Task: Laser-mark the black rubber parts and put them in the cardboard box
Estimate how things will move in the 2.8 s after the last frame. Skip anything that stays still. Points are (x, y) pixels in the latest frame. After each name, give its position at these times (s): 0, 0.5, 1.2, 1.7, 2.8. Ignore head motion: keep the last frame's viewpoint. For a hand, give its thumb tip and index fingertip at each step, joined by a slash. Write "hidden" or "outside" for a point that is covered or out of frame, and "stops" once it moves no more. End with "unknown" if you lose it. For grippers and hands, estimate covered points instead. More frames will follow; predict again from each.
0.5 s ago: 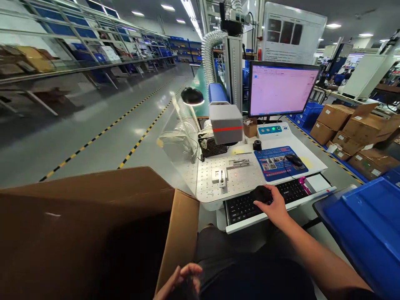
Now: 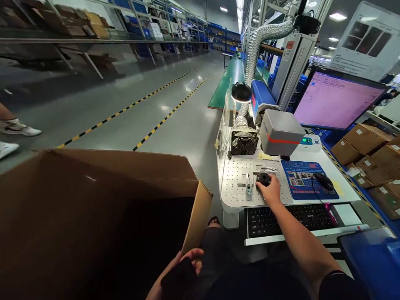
left hand: (186, 250)/(202, 253) (185, 251)/(199, 253) (186, 253)/(201, 250) (186, 251)/(199, 243) (190, 250)/(202, 247)
right hand: (258, 182)/(267, 176) (260, 182)/(268, 173) (264, 182)/(271, 173) (290, 237)/(283, 228) (263, 183)/(268, 174)

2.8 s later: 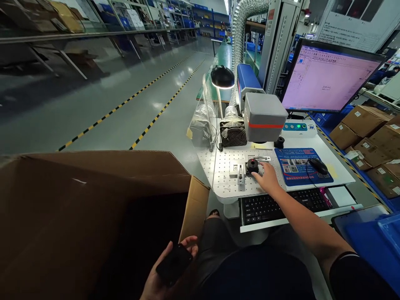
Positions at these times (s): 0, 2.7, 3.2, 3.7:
black rubber part: (252, 167) (393, 215) hidden hidden
black rubber part: (174, 263) hidden hidden (265, 242)
right hand: (254, 173)/(259, 163) (393, 219)/outside unknown

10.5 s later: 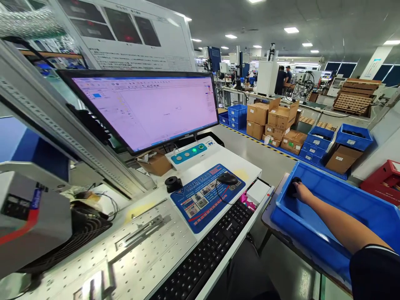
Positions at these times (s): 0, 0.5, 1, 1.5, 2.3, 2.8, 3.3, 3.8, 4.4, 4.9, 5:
black rubber part: hidden hidden outside outside (109, 285) (111, 286) (115, 283) (113, 279) (120, 276) stops
right hand: (295, 195)/(293, 184) (271, 216)/(271, 203) outside outside outside/(123, 265) (105, 299)/(131, 267) (106, 296)/(124, 258) (104, 295)/(124, 254) (124, 286)/(130, 260) outside/(143, 275) outside/(156, 295)

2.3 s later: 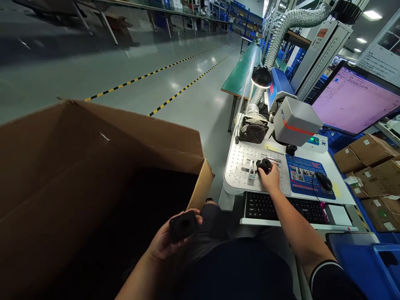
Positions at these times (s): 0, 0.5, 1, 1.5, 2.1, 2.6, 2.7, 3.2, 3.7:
left hand: (187, 214)/(198, 213) (187, 213)/(199, 212) (187, 213)/(200, 212) (187, 213)/(201, 212) (187, 213)/(201, 212) (190, 213)/(202, 212) (191, 213)/(202, 211) (194, 212)/(204, 211) (196, 214)/(205, 212)
right hand: (260, 168)/(269, 163) (261, 169)/(269, 167) (261, 168)/(270, 161) (260, 167)/(270, 159) (264, 172)/(269, 163) (276, 186)/(281, 177) (281, 200)/(281, 191) (280, 222)/(276, 211) (277, 191)/(277, 185)

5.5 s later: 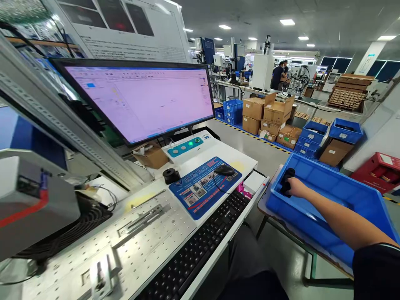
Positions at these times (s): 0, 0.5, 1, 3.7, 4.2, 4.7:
black rubber part: hidden outside outside (100, 278) (115, 269) (109, 269)

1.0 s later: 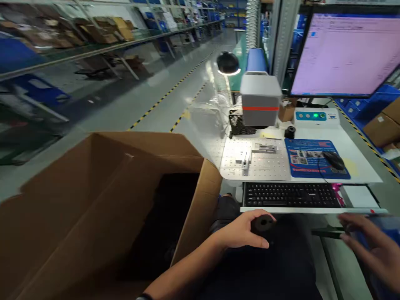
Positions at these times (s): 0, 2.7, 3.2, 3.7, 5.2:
black rubber part: (263, 226) (251, 155) (254, 156) (255, 154) (256, 152)
right hand: (347, 240)/(346, 218) (253, 160)/(262, 149) (255, 161)/(261, 154) (273, 200)/(269, 191) (251, 155)/(258, 148)

